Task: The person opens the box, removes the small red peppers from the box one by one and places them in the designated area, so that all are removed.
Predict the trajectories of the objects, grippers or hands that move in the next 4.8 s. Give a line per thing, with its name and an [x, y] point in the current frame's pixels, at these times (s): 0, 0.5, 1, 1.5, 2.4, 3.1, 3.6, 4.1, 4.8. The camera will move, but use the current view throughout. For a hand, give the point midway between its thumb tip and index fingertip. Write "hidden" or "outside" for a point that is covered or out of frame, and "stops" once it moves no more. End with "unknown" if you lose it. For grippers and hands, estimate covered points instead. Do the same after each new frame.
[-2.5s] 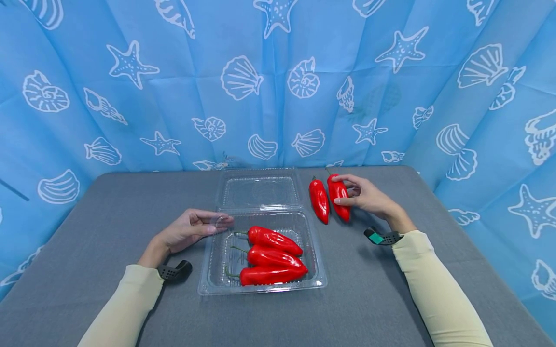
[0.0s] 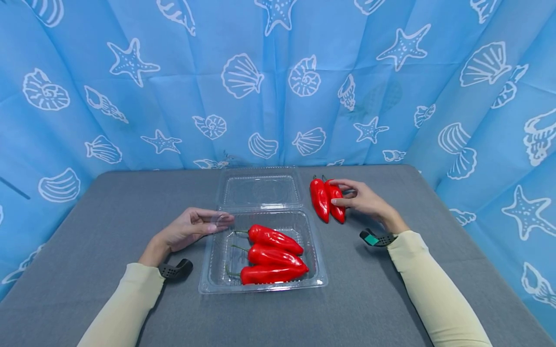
right hand: [336, 192] [339, 189] [338, 187] [333, 186] [316, 196] [305, 207] [297, 216] [289, 226] [281, 242]

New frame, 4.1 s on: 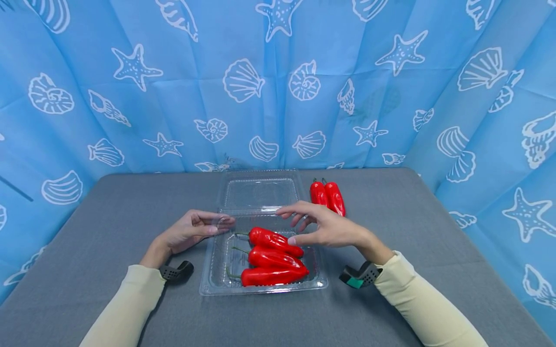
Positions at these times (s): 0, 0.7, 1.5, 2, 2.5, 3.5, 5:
right hand: [290, 228] [281, 244] [275, 257] [272, 265] [271, 265] [271, 268] [269, 277]

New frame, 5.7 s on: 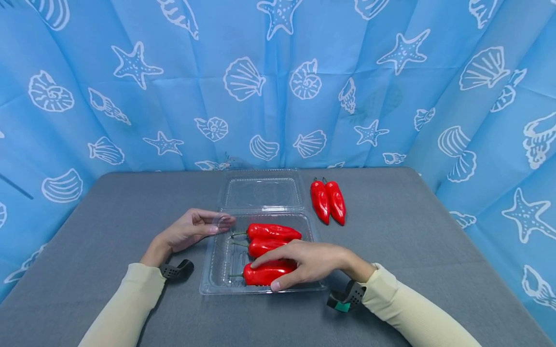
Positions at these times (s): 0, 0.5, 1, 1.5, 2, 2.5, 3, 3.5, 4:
small red pepper: [272, 275] [271, 273] [271, 269] [273, 254] [281, 234] [294, 216] [305, 203] [316, 195] [327, 188]
right hand: [272, 278] [274, 278] [275, 272] [274, 256] [283, 236] [297, 218] [309, 202] [317, 192] [327, 185]

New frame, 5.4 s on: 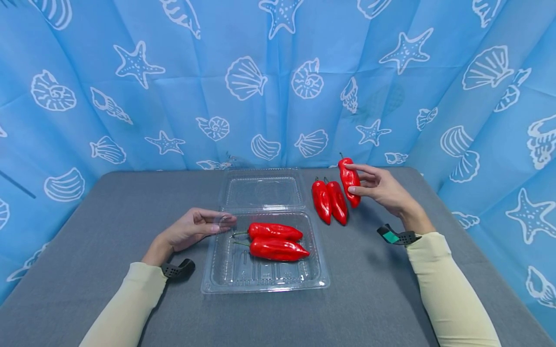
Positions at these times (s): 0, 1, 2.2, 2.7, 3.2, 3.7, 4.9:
small red pepper: [350, 181] [355, 194] [352, 198] stops
right hand: [352, 178] [357, 189] [353, 195] [352, 196] [353, 194] [356, 190] [349, 186]

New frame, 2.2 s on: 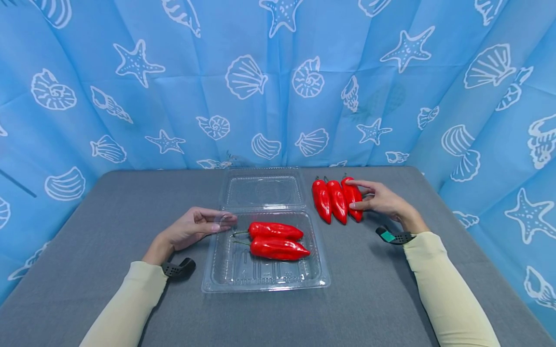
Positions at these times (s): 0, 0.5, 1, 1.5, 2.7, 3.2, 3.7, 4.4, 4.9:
right hand: [354, 195] [353, 195] [354, 193] [357, 189] [350, 186] [339, 189] [328, 196] [313, 208] [302, 218]

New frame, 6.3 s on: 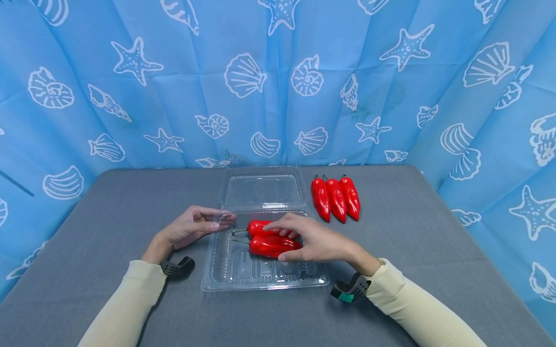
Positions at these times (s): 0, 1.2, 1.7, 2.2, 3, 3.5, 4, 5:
small red pepper: [276, 247] [273, 258] [271, 261] [270, 263] [271, 261] [274, 260] [274, 259] [275, 254]
right hand: [279, 245] [273, 260] [271, 264] [268, 266] [270, 264] stops

